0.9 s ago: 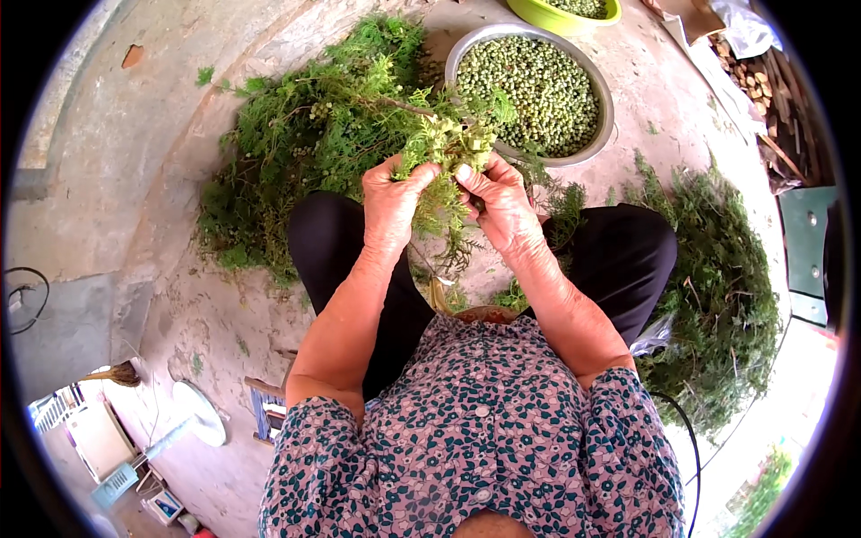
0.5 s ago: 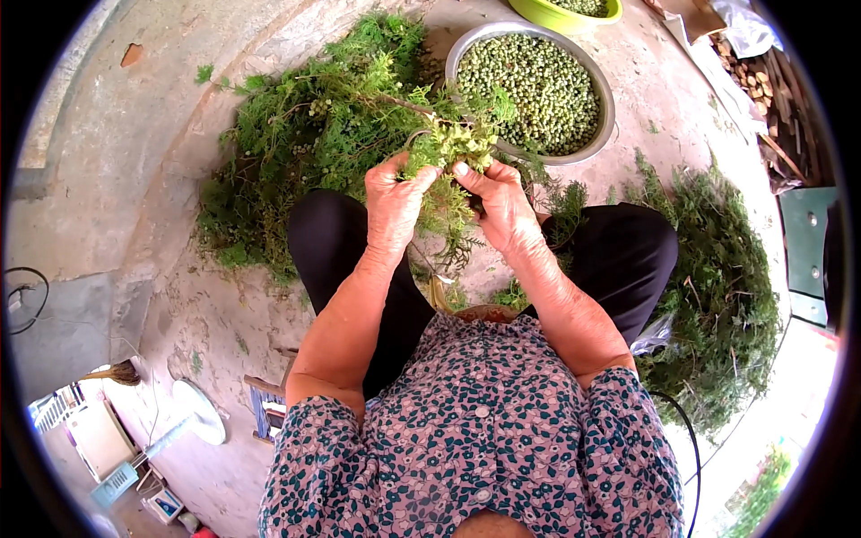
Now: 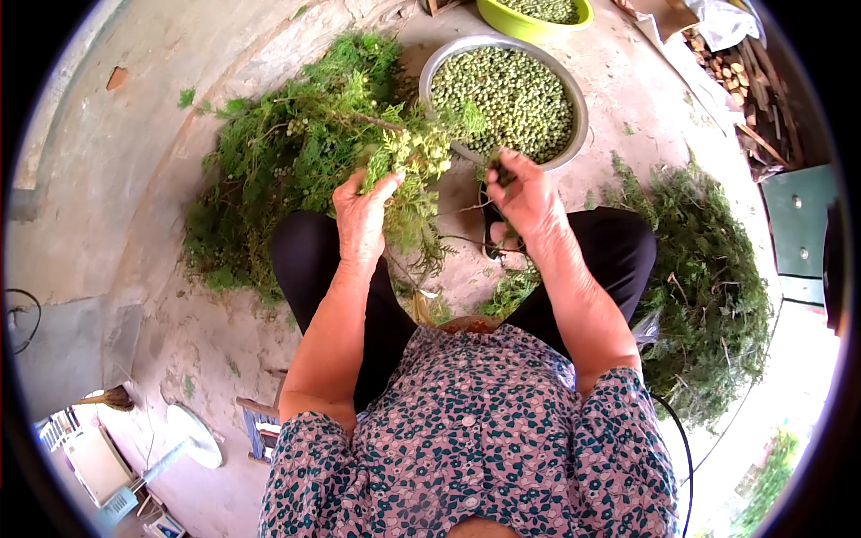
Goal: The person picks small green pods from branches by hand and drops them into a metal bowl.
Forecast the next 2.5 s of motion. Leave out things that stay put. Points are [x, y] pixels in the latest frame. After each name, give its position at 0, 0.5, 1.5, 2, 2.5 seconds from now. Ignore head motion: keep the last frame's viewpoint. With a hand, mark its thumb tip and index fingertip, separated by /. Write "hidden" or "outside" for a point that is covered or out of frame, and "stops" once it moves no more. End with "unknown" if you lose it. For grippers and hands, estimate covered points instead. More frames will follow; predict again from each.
leafy branch with green pods: [401, 159] [406, 152] [391, 133] [401, 134] [402, 131]
left hand: [396, 175]/[393, 168] [385, 162]/[379, 153] [387, 134]/[397, 111] [397, 145]/[410, 121] [398, 155]/[411, 127]
right hand: [507, 153]/[501, 151] [600, 66]/[584, 69] [387, 99]/[366, 83] [409, 106]/[391, 91] [411, 98]/[403, 88]

